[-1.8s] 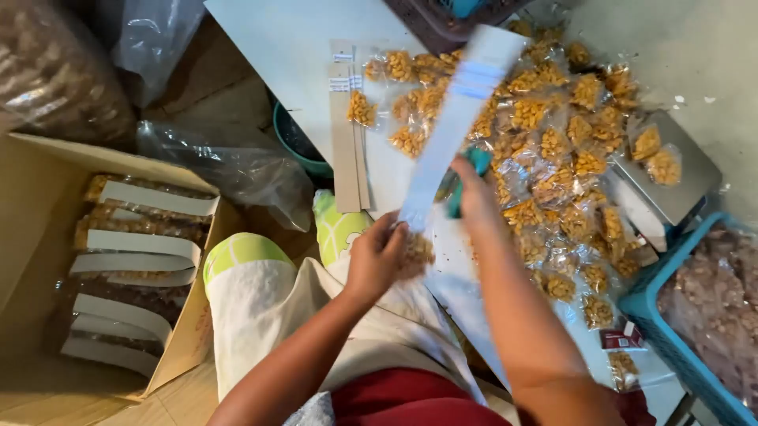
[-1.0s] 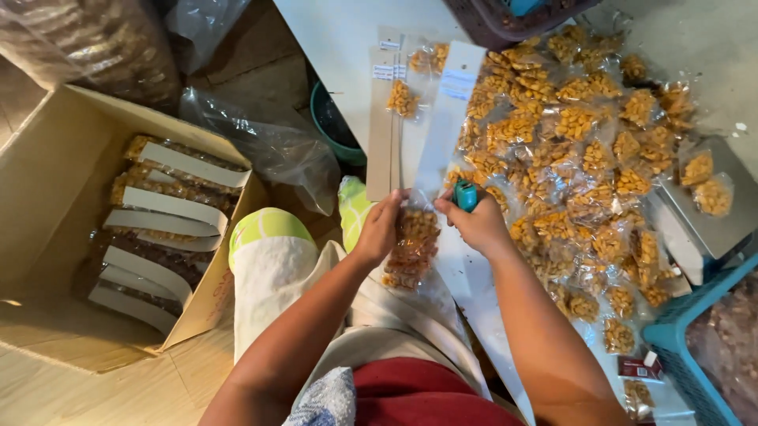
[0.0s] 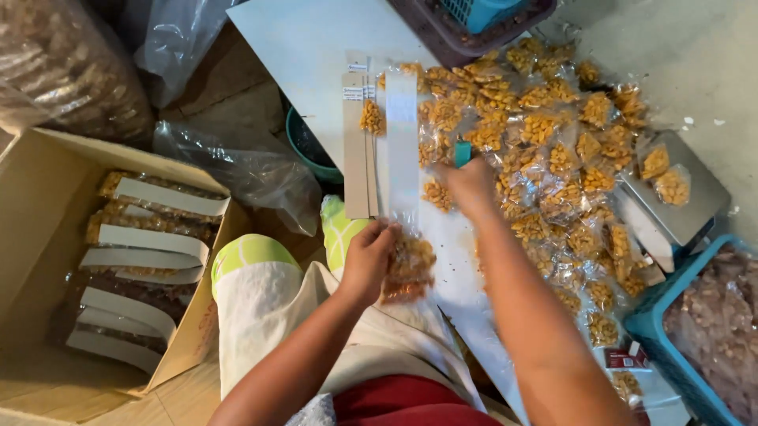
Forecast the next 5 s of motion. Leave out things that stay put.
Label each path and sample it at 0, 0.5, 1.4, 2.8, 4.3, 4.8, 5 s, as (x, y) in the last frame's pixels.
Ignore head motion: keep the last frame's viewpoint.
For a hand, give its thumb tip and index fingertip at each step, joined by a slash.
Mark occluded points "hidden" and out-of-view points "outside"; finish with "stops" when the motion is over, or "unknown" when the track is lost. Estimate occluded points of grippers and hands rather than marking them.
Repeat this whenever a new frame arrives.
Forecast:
teal stapler: (462, 155) (481, 182) (530, 190) (430, 198) (434, 194) (480, 159) (495, 166)
cardboard strip for snack packets: (404, 189) (381, 218) (383, 213) (410, 212) (415, 216) (380, 231) (381, 231)
left hand: (395, 229)/(399, 233) (381, 224)/(370, 226) (382, 223)/(385, 211) (399, 226)/(398, 209) (404, 223)/(409, 194) (367, 214)/(370, 217) (376, 212)/(372, 215)
right hand: (434, 172)/(449, 167) (469, 195)/(473, 179) (503, 203)/(504, 182) (445, 154)/(430, 156) (469, 152)/(439, 166) (461, 168)/(476, 173) (475, 175)/(483, 172)

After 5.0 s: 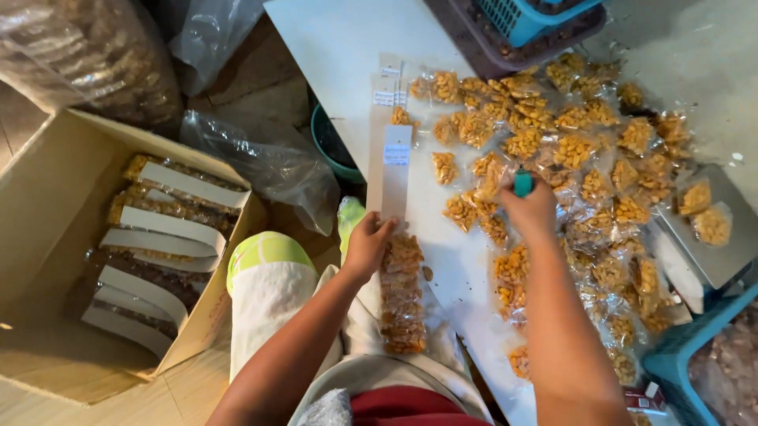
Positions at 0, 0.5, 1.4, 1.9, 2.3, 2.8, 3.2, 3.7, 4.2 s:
teal stapler: (522, 183) (460, 207) (508, 170) (489, 211) (457, 188) (449, 182) (482, 152) (482, 160) (452, 178)
cardboard strip for snack packets: (399, 239) (418, 235) (406, 245) (404, 239) (412, 234) (418, 239) (399, 248) stops
small clear packet of yellow snacks: (461, 212) (461, 212) (461, 212) (441, 224) (416, 225) hidden hidden hidden hidden
small clear packet of yellow snacks: (444, 167) (444, 167) (444, 167) (444, 167) (444, 167) (444, 167) (444, 167) (444, 167) (415, 225)
left hand: (396, 220)/(391, 222) (411, 217)/(415, 209) (401, 219)/(400, 214) (401, 209)/(398, 196) (404, 206)/(407, 198) (418, 217)/(422, 187) (396, 204)/(390, 205) (398, 198)/(390, 194) (394, 191)/(398, 189)
right hand: (501, 190)/(509, 188) (429, 222)/(440, 218) (481, 172)/(491, 179) (465, 235)/(467, 220) (418, 200)/(435, 191) (492, 153)/(471, 148) (456, 157)/(483, 152) (467, 175)/(480, 170) (424, 207)/(433, 189)

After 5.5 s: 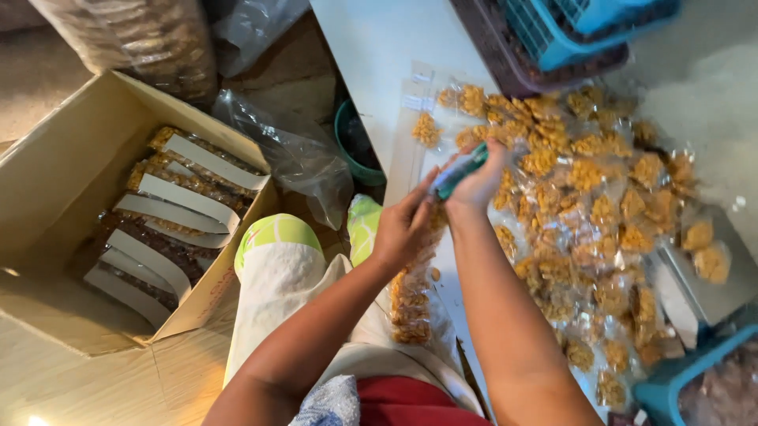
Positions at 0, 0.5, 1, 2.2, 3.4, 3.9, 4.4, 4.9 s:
teal stapler: (461, 172) (530, 191) (583, 207) (454, 144) (454, 193) (471, 193) (457, 184) (497, 209)
cardboard strip for snack packets: (417, 243) (295, 166) hidden (139, 247) stops
cardboard strip for snack packets: (404, 148) (404, 148) (404, 148) (404, 128) (427, 96) (446, 104) (494, 109) (433, 107)
small clear packet of yellow snacks: (425, 129) (425, 129) (425, 129) (424, 121) (420, 215) (429, 218) (423, 220) (417, 222)
left hand: (432, 203)/(437, 172) (228, 197)/(215, 169) (205, 291)/(201, 293) (401, 194)/(382, 189) (410, 187)/(410, 187) (421, 194)/(422, 190) (433, 196)/(442, 175) (412, 205)/(412, 195)

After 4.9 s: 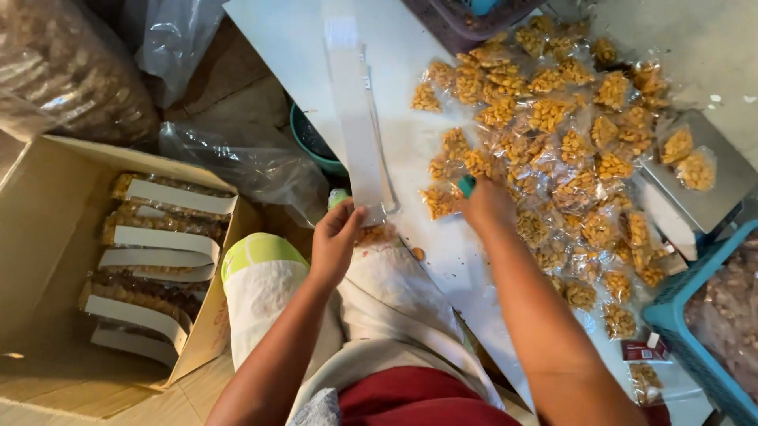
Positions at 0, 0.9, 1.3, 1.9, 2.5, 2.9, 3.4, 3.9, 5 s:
teal stapler: (467, 186) (438, 189) (433, 173) (485, 206) (444, 192) (460, 177) (453, 168) (468, 197) (413, 182)
cardboard strip for snack packets: (354, 112) (391, 103) (420, 97) (375, 149) (403, 135) (443, 102) (414, 133) (375, 172) (424, 133)
left hand: (369, 213)/(368, 202) (384, 200)/(385, 181) (385, 207)/(388, 176) (382, 210)/(382, 216) (384, 201)/(395, 199) (399, 209)/(401, 182) (398, 225)/(396, 209) (381, 217)/(370, 209) (389, 223)/(384, 197)
right hand: (455, 198)/(472, 186) (407, 189)/(415, 192) (449, 130)/(439, 140) (476, 219)/(495, 203) (419, 208)/(422, 198) (456, 146)/(448, 152) (437, 167)/(443, 167) (450, 217)/(450, 208) (435, 132)/(416, 151)

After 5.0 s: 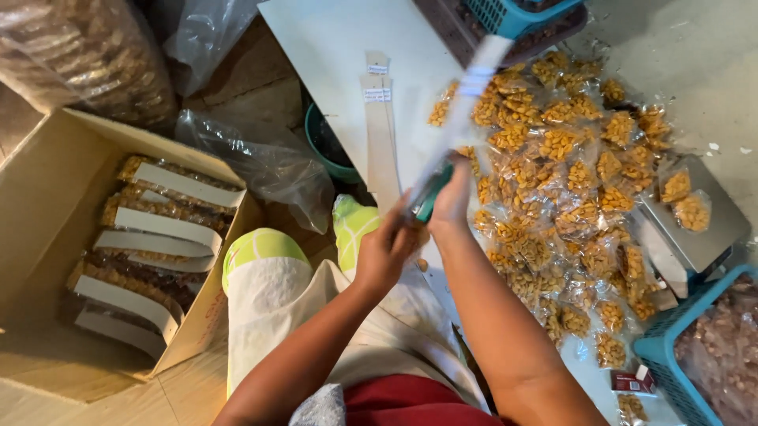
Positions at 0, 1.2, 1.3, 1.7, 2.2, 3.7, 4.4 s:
teal stapler: (431, 193) (453, 196) (457, 189) (411, 184) (464, 179) (549, 227) (460, 219)
cardboard strip for snack packets: (444, 148) (418, 168) (419, 168) (410, 186) (382, 210) (391, 216) (418, 216)
left hand: (407, 229)/(404, 203) (398, 211)/(400, 199) (401, 212)/(403, 197) (397, 219)/(395, 202) (388, 223)/(380, 221) (391, 216)/(388, 221) (404, 211)/(412, 210)
right hand: (458, 148)/(437, 164) (436, 182)/(437, 188) (460, 156)/(447, 173) (427, 147)/(417, 158) (449, 191)/(457, 187) (520, 232)/(540, 237) (428, 217)/(439, 222)

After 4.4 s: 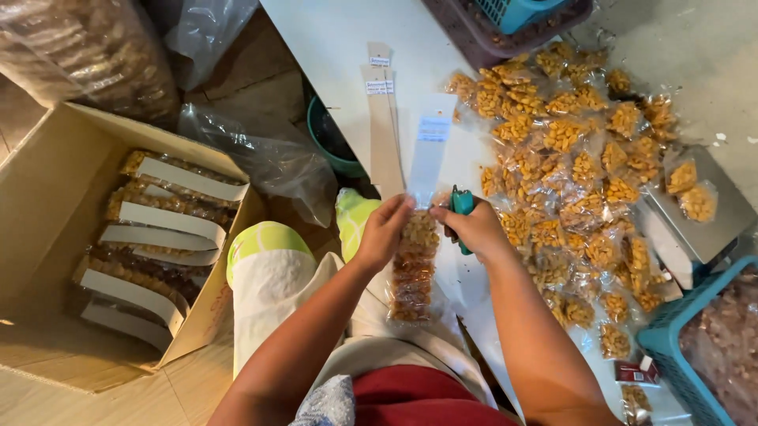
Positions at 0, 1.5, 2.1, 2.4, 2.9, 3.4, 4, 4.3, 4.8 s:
teal stapler: (462, 211) (464, 199) (453, 175) (442, 180) (492, 205) (462, 180) (454, 178) (473, 162) (524, 192)
cardboard strip for snack packets: (420, 207) (415, 212) (420, 213) (425, 215) (400, 220) (416, 224) (423, 228) (416, 234) (404, 226)
small clear packet of yellow snacks: hidden hidden hidden hidden (455, 212) (421, 214) hidden hidden hidden
left hand: (407, 203)/(414, 201) (396, 188)/(407, 187) (412, 203)/(416, 178) (412, 212)/(417, 192) (396, 192)/(394, 187) (407, 190)/(414, 184) (421, 205)/(427, 178) (416, 208)/(416, 192) (405, 180)/(401, 170)
right hand: (431, 208)/(442, 213) (439, 203)/(445, 206) (473, 129)/(454, 141) (468, 134)/(454, 146) (476, 217)/(480, 213) (428, 190)/(439, 183) (494, 131)/(469, 147) (457, 166)/(463, 167) (497, 203)/(501, 197)

